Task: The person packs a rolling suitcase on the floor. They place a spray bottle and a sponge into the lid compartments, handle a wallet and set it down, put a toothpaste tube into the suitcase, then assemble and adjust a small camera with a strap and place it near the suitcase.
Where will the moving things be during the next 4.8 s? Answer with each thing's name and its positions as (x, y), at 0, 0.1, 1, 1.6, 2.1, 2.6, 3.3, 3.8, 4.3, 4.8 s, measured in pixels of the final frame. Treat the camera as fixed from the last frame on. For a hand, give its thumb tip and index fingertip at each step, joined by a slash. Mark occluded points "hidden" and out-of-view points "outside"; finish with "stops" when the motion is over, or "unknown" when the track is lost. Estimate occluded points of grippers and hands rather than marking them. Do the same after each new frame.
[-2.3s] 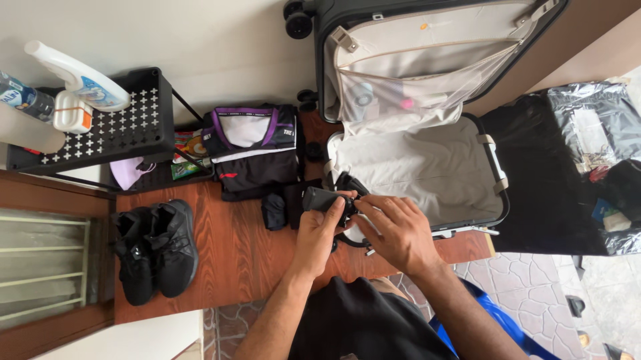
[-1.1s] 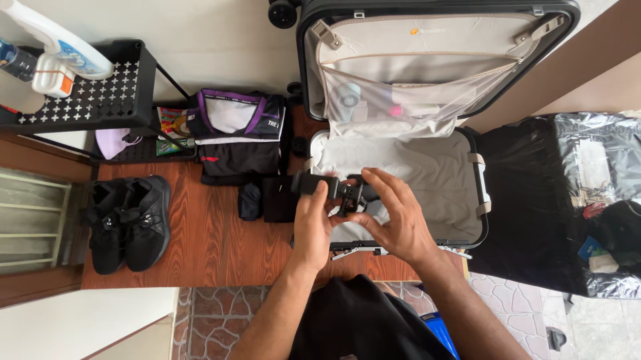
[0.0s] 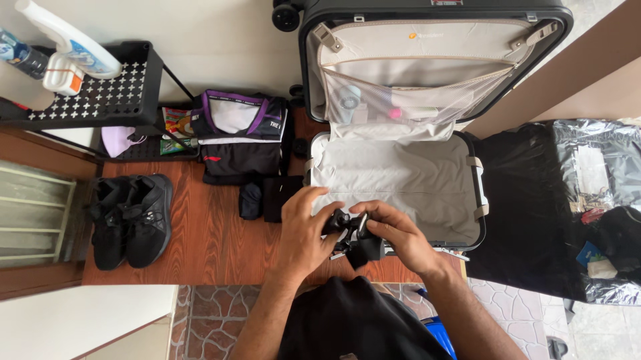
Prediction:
small black camera with strap: (351, 233) (354, 240) (297, 249) (222, 252) (184, 248) (176, 246) (185, 241) (223, 232) (273, 217) (308, 214)
left hand: (341, 231)/(339, 204) (341, 235)/(341, 204) (288, 248)/(275, 243) (207, 246)/(231, 245) (176, 243)/(193, 237) (169, 237)/(187, 236) (175, 230)/(192, 230) (193, 218)/(226, 220) (257, 223)/(267, 202) (296, 213)/(301, 193)
right hand: (368, 222)/(352, 212) (369, 217)/(350, 211) (290, 261)/(286, 231) (235, 255)/(228, 234) (190, 244)/(188, 227) (181, 242)/(180, 229) (196, 231)/(197, 223) (239, 234)/(248, 209) (282, 225)/(293, 203) (319, 228)/(321, 196)

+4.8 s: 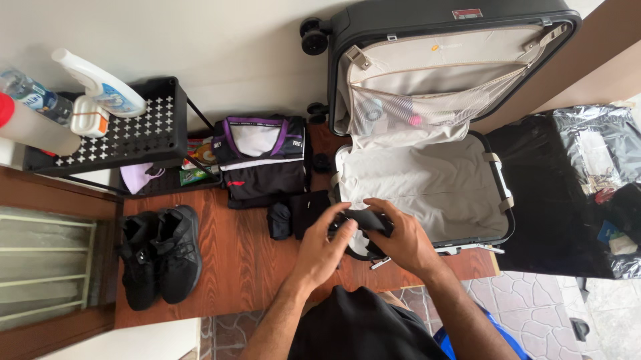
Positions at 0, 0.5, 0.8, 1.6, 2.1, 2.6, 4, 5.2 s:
small black camera with strap: (361, 221) (361, 219) (371, 224) (376, 209) (350, 206) (330, 198) (320, 211) (355, 222)
left hand: (355, 221)/(349, 202) (341, 204)/(358, 206) (354, 207)/(371, 212) (379, 223)/(373, 191) (353, 222)/(330, 184) (320, 212)/(312, 184) (310, 210)/(315, 193) (344, 241)/(349, 210)
right hand: (371, 233)/(369, 202) (388, 217)/(384, 210) (390, 228)/(380, 193) (395, 224)/(396, 190) (370, 214)/(369, 186) (352, 197)/(337, 173) (346, 219)/(338, 179) (386, 200)/(374, 192)

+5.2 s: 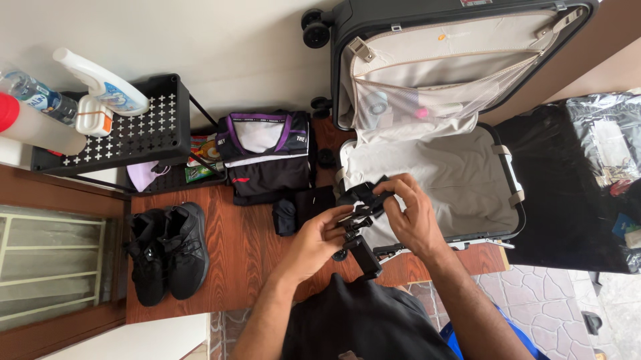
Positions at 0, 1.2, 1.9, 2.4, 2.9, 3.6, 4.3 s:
small black camera with strap: (360, 220) (337, 214) (343, 216) (337, 192) (344, 217) (344, 216) (336, 215)
left hand: (348, 239)/(354, 207) (339, 211)/(337, 228) (342, 211)/(338, 231) (340, 202)/(350, 214) (348, 217)/(357, 223) (342, 207)/(348, 208) (323, 207)/(329, 199)
right hand: (391, 198)/(379, 190) (355, 205)/(349, 186) (356, 217)/(353, 216) (370, 196)/(369, 182) (371, 213)/(358, 196) (375, 242)/(380, 228) (369, 222)/(368, 221)

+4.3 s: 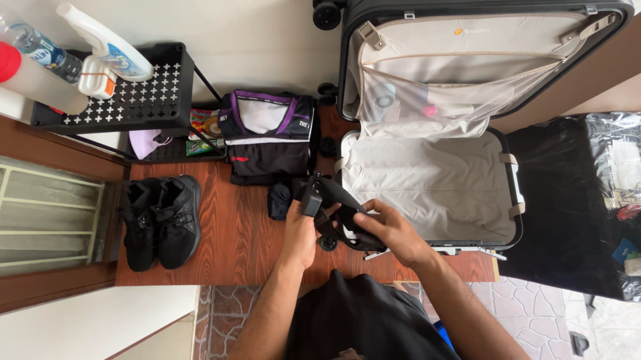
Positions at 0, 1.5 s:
small black camera with strap: (325, 205) (289, 232)
left hand: (313, 195)/(321, 188) (284, 221)/(298, 211)
right hand: (358, 216)/(357, 215) (289, 228)/(295, 192)

